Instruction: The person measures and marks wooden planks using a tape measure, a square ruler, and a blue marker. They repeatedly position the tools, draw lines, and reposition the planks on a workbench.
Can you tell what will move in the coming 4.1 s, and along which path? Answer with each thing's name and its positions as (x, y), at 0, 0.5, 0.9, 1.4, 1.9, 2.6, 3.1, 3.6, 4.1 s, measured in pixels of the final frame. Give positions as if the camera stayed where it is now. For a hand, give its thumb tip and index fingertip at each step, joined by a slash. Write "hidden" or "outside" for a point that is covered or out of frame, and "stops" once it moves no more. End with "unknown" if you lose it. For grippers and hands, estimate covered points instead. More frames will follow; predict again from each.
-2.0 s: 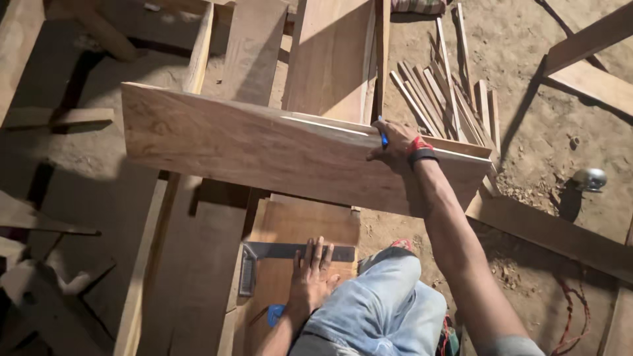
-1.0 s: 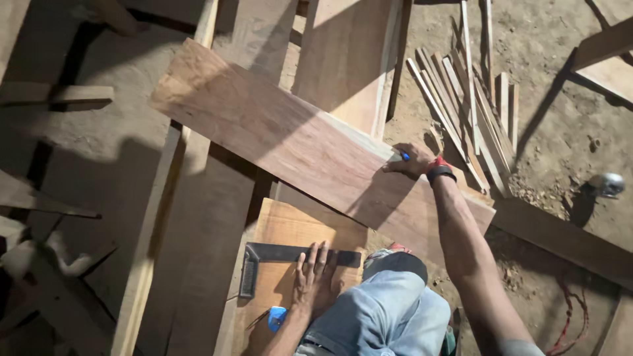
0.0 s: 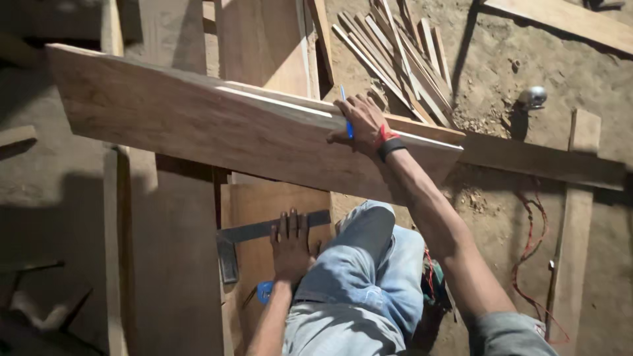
wooden plank with pale edge: (262, 136) (252, 142) (232, 153) (248, 205) (249, 204) (297, 189) (272, 159) (254, 147) (265, 157)
brown wooden plank: (277, 96) (254, 107) (240, 128) (262, 125) (262, 123) (303, 168) (277, 141) (254, 131) (265, 140)
blue marker pen: (347, 115) (338, 119) (346, 122) (349, 115) (351, 119) (326, 153) (343, 143) (364, 138) (383, 136)
left hand: (318, 245)/(304, 216) (291, 154)/(285, 112) (277, 159)/(286, 129) (292, 232)/(297, 220) (295, 231)/(302, 222) (264, 211)/(279, 184) (260, 160)/(266, 132) (227, 139)/(232, 132) (248, 162)/(256, 140)
right hand: (328, 144)/(337, 106) (324, 142)/(329, 108) (331, 126)/(329, 123) (334, 116)/(333, 112) (338, 123)/(335, 118) (312, 158)/(316, 157) (336, 151)/(333, 131) (353, 148)/(359, 133) (372, 152)/(376, 131)

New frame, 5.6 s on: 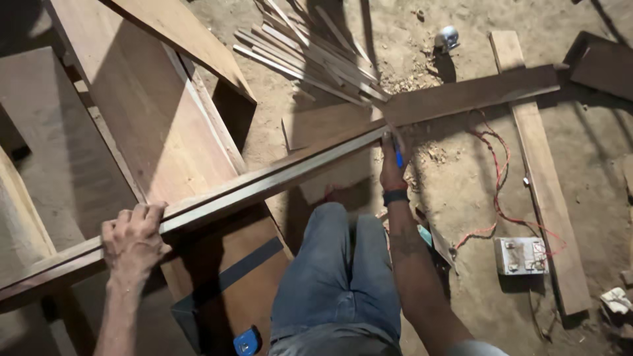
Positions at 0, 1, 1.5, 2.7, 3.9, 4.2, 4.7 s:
wooden plank with pale edge: (213, 210) (206, 219) (205, 225) (193, 209) (212, 190) (189, 208) (177, 209)
brown wooden plank: (208, 197) (200, 204) (200, 210) (189, 194) (200, 172) (175, 191) (167, 193)
blue marker pen: (398, 154) (393, 158) (373, 163) (390, 148) (244, 183) (184, 190) (188, 188)
left hand: (164, 241)/(160, 207) (164, 246)/(158, 220) (162, 253)/(157, 225) (167, 234)/(159, 207) (182, 201)/(179, 179) (171, 201)/(165, 185) outside
right hand: (386, 133)/(386, 125) (379, 134)/(377, 137) (369, 152)/(350, 155) (383, 128)/(374, 135) (199, 201)/(197, 172) (177, 214)/(174, 188) (178, 205)/(175, 183)

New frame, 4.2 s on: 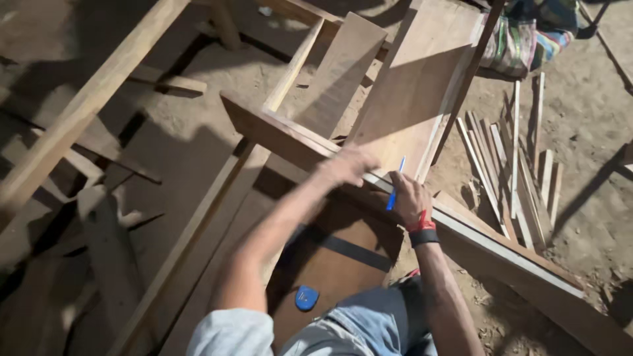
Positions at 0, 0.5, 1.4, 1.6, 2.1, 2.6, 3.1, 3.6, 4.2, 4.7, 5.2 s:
wooden plank with pale edge: (376, 196) (374, 191) (400, 199) (403, 200) (408, 209) (381, 197) (366, 202) (381, 203) (378, 204) (384, 187) (385, 197)
brown wooden plank: (381, 178) (380, 175) (405, 185) (409, 187) (415, 193) (387, 185) (373, 192) (386, 193) (383, 193) (391, 177) (392, 185)
blue marker pen: (396, 185) (401, 187) (440, 205) (442, 208) (445, 210) (422, 204) (513, 245) (572, 313) (569, 317) (584, 311) (587, 307)
left hand: (363, 179)/(373, 167) (243, 92)/(231, 94) (273, 110)/(250, 110) (272, 113)/(251, 111) (266, 149)/(264, 132) (348, 180)/(355, 155) (334, 179)/(336, 175) (334, 175)/(338, 172) (335, 173)/(340, 171) (355, 160)/(359, 157) (347, 182)/(360, 169)
right hand: (374, 194)/(389, 178) (383, 190)/(396, 176) (415, 214)/(431, 195) (418, 214)/(435, 197) (422, 216)/(438, 198) (402, 216)/(414, 192) (510, 228)/(519, 224) (596, 294)/(576, 296) (583, 295)/(580, 297) (597, 286)/(595, 291) (603, 282)/(602, 287)

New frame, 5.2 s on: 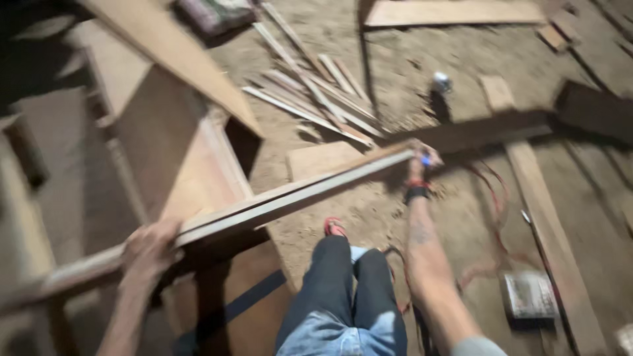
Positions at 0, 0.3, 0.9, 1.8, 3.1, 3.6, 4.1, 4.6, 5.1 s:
wooden plank with pale edge: (226, 226) (230, 225) (234, 216) (267, 222) (263, 211) (258, 213) (251, 213) stops
brown wooden plank: (222, 213) (228, 211) (230, 201) (266, 206) (260, 196) (257, 197) (251, 197) stops
blue marker pen: (425, 160) (427, 152) (221, 208) (225, 210) (222, 206) (222, 205) (217, 208) stops
blue tape measure: outside outside outside hidden (178, 343) (127, 253) (133, 239) (138, 228) (149, 216)
left hand: (178, 250)/(176, 231) (179, 251)/(177, 233) (193, 211)/(198, 203) outside (163, 317)/(174, 306) (102, 247)/(114, 242) (106, 234)/(125, 246) (116, 230)/(137, 240) (119, 222)/(111, 250)
right hand: (418, 137)/(422, 140) (420, 134)/(423, 138) (199, 232)/(206, 197) (225, 209)/(219, 203) (220, 210)/(215, 199) (224, 211)/(213, 198) (221, 211)/(212, 204) (217, 212)/(208, 204) (215, 212)/(209, 206)

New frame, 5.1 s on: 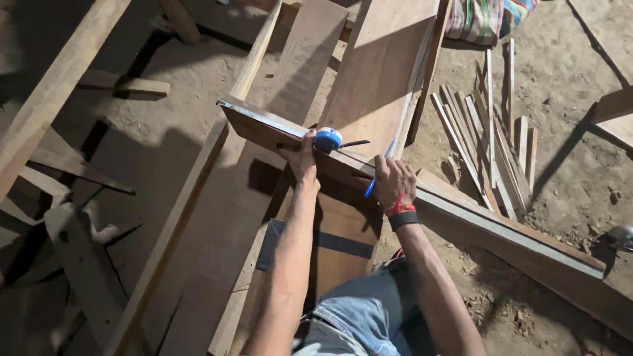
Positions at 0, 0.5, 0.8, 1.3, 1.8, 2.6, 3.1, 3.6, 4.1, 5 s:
wooden plank with pale edge: (401, 190) (396, 185) (397, 188) (392, 186) (386, 182) (384, 185) (385, 188) (388, 187) (389, 184) (399, 180)
brown wooden plank: (410, 178) (402, 175) (398, 173) (393, 170) (387, 164) (385, 167) (386, 168) (389, 167) (391, 165) (405, 164)
blue marker pen: (379, 170) (385, 177) (417, 143) (299, 92) (296, 92) (296, 102) (296, 104) (296, 105) (315, 99) (379, 159)
blue tape measure: (327, 139) (323, 138) (323, 140) (328, 138) (332, 136) (332, 140) (334, 140) (337, 141) (341, 135) (330, 136)
left hand: (311, 129)/(278, 145) (309, 130)/(276, 145) (308, 131)/(276, 146) (283, 146)/(291, 133) (282, 149)/(292, 134) (285, 149)/(293, 134) (286, 150)/(293, 135) (294, 154)/(295, 133) (321, 137)/(291, 134) (314, 121)/(301, 129)
right hand: (377, 170)/(378, 162) (368, 164)/(377, 143) (415, 120)/(395, 110) (279, 97)/(281, 97) (277, 109)/(282, 106) (279, 115)/(283, 112) (277, 117)/(285, 110) (280, 117)/(284, 112) (294, 109)/(297, 103) (381, 170)/(390, 149)

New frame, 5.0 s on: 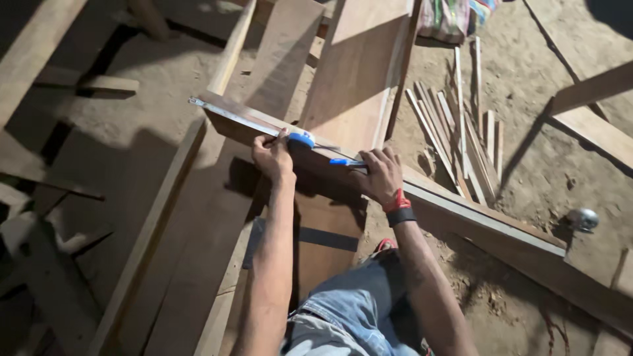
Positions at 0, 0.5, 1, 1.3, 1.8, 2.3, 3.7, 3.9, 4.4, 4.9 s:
blue marker pen: (350, 163) (352, 164) (349, 163) (349, 164) (303, 149) (292, 231) (182, 221) (138, 189) (238, 140) (236, 143)
blue tape measure: (301, 141) (286, 245) (299, 272) stops
metal square ruler: (302, 234) (302, 234) (302, 234) (302, 234) (302, 234) (293, 233) (201, 221) (157, 164) (256, 139) (252, 142)
left hand: (283, 127)/(269, 135) (295, 237)/(282, 228) (328, 239)/(316, 226) (336, 164)/(332, 164) (270, 144)/(275, 142) (300, 228)/(288, 222) (202, 217)/(191, 203) (156, 171)/(156, 163) (255, 135)/(242, 132) (251, 145)/(250, 139)

